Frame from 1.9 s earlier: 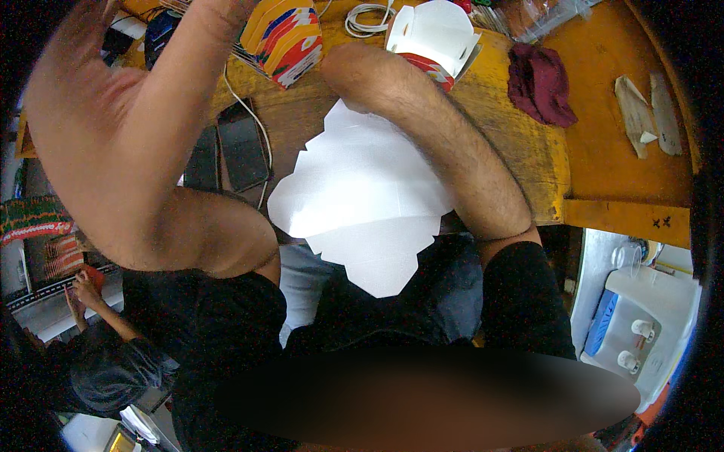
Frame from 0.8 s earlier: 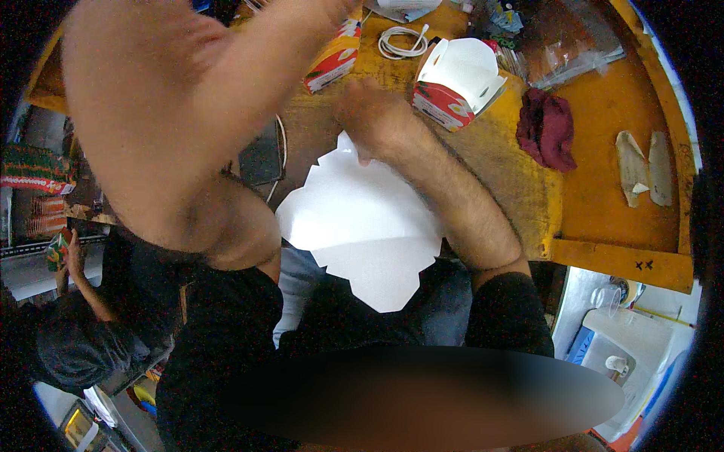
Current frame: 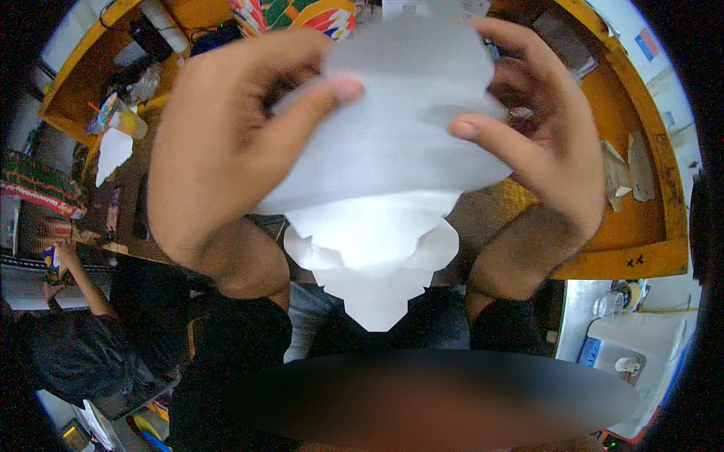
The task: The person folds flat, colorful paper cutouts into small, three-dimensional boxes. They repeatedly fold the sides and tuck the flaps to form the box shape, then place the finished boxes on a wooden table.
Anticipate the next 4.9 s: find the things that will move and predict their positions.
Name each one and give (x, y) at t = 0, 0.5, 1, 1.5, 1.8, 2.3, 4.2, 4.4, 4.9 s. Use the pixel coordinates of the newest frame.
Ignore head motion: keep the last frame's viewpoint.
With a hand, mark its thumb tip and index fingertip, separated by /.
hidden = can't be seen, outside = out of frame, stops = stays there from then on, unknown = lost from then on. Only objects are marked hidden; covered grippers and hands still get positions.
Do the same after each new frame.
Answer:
colorful paper box cutout: (382, 147) (461, 25) (515, 13) (494, 53) (469, 57) (409, 131) (430, 98) (404, 38) (448, 34)
left hand: (342, 91)/(328, 68) outside (466, 105)/outside (431, 111)/(440, 15) (414, 94)/(416, 65) (424, 79)/outside (448, 92)/outside outside (469, 225)/(478, 48)
right hand: (455, 119)/(463, 37) (572, 56)/(572, 25) (512, 94)/outside (464, 92)/outside (460, 98)/(469, 39) (494, 74)/(499, 47) (447, 85)/(479, 20) (437, 108)/outside (453, 89)/outside

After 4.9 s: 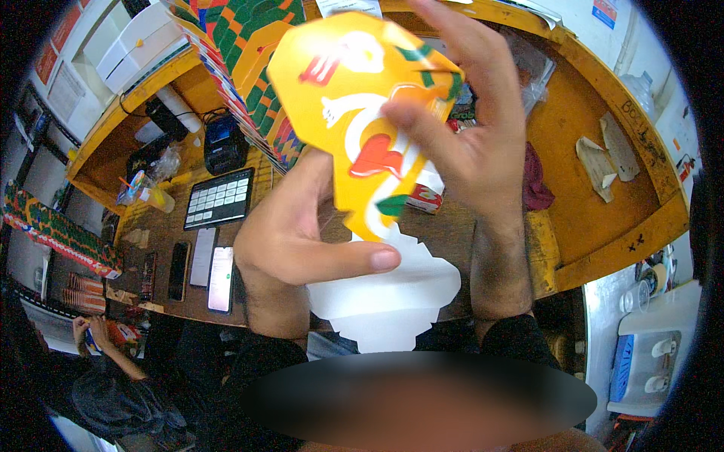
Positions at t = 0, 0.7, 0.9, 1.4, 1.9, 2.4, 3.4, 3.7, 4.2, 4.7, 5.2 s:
colorful paper box cutout: (364, 113) (379, 64) (372, 71) (355, 125) (336, 98) (336, 78) (338, 78) (343, 78) (349, 80) (377, 63) (330, 112)
left hand: (394, 253)/(388, 116) (378, 157)/(345, 75) (363, 151)/(349, 119) (314, 144)/(297, 60) (294, 100)/(287, 58) (321, 109)/(276, 79) (381, 153)/(270, 53) (379, 135)/(269, 48) (389, 127)/(282, 49) (372, 144)/(303, 50) (316, 149)/(275, 73)
right hand: (372, 156)/(384, 48) (420, 124)/(405, 84) (401, 147)/(387, 95) (388, 144)/(380, 116) (375, 176)/(352, 148) (371, 140)/(383, 127) (384, 113)/(453, 29) (384, 94)/(452, 49) (401, 92)/(376, 106) (453, 97)/(459, 1) (365, 168)/(362, 34)

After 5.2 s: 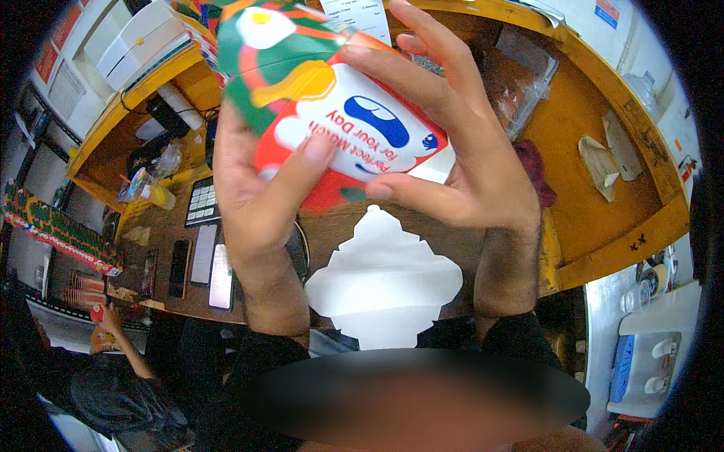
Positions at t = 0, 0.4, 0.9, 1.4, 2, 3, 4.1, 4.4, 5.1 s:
colorful paper box cutout: (334, 107) (368, 133) (320, 119) (325, 112) (317, 87) (347, 116) (342, 95) (325, 107) (343, 115)
left hand: (319, 145)/(278, 69) (367, 168)/(351, 121) (350, 184)/(351, 165) (333, 168)/(347, 145) (395, 217)/(308, 91) (365, 144)/(347, 100) (365, 155)/(352, 82) (372, 152)/(354, 94) (393, 164)/(365, 94)
right hand: (368, 164)/(366, 30) (374, 154)/(372, 56) (382, 183)/(353, 127) (391, 185)/(377, 152) (397, 160)/(407, 119) (418, 179)/(437, 147) (421, 100)/(447, 51) (382, 107)/(434, 73) (419, 114)/(458, 92)

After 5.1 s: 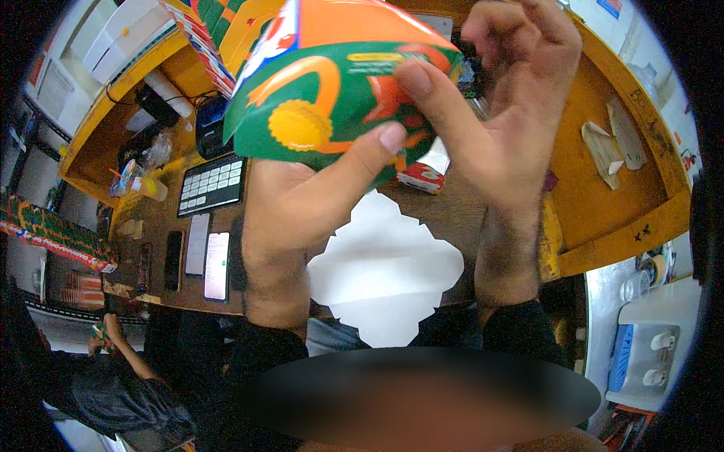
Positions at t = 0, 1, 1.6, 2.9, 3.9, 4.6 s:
colorful paper box cutout: (339, 90) (395, 171) (375, 178) (361, 117) (396, 96) (364, 118)
left hand: (396, 144)/(363, 69) (393, 172)/(387, 135) (357, 154)/(368, 118) (375, 120)/(360, 70) (381, 161)/(347, 103) (358, 113)/(270, 30)
right hand: (426, 88)/(469, 66) (398, 128)/(370, 97) (421, 129)/(400, 102) (423, 113)/(385, 40) (415, 146)/(446, 14) (477, 87)/(499, 29)

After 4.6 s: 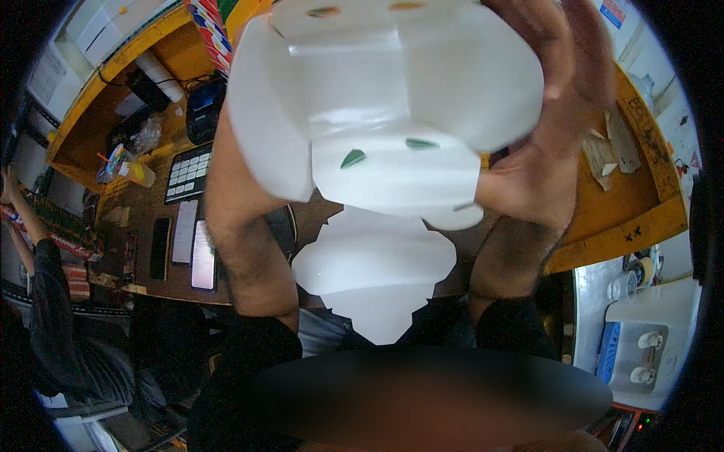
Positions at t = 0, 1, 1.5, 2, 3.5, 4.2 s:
colorful paper box cutout: (379, 102) (382, 128) (351, 153) (374, 117) (417, 153) (412, 148)
left hand: (375, 95)/(283, 8) (398, 178)/(333, 25) (401, 197)/(369, 21) (394, 181)/(340, 33) (370, 164)/(329, 14) (374, 167)/(317, 23)
right hand: (494, 81)/(517, 29) (449, 165)/(454, 143) (451, 249)/(504, 126) (452, 234)/(501, 131) (439, 117)/(448, 96) (411, 157)/(427, 107)

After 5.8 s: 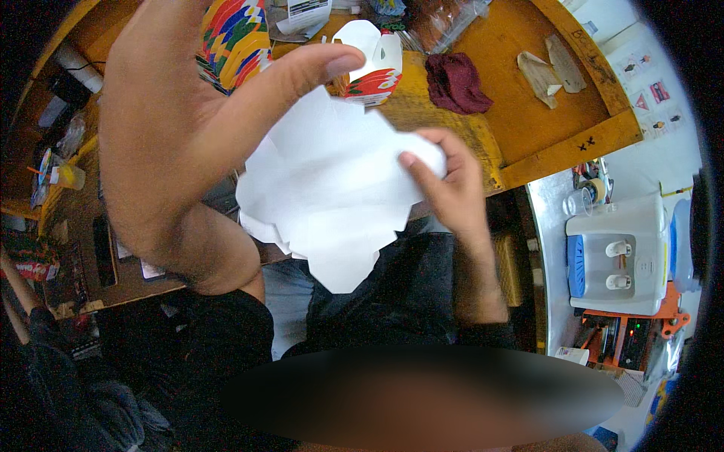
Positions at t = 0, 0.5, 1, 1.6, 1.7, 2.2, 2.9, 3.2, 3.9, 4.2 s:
colorful paper box cutout: (337, 181) (325, 64) (244, 33) outside outside outside (313, 45) (303, 54) (284, 41) (291, 39)
left hand: (340, 115)/outside (321, 45)/outside (274, 32)/outside (281, 28)/outside (299, 34)/outside (284, 38)/(286, 4) (312, 16)/outside (300, 11)/outside outside (324, 20)/outside
right hand: (403, 156)/(411, 135) (517, 29)/(565, 3) (323, 54)/outside (338, 29)/outside (333, 33)/outside (325, 24)/outside (369, 3)/outside (361, 7)/outside (357, 13)/outside (345, 7)/outside

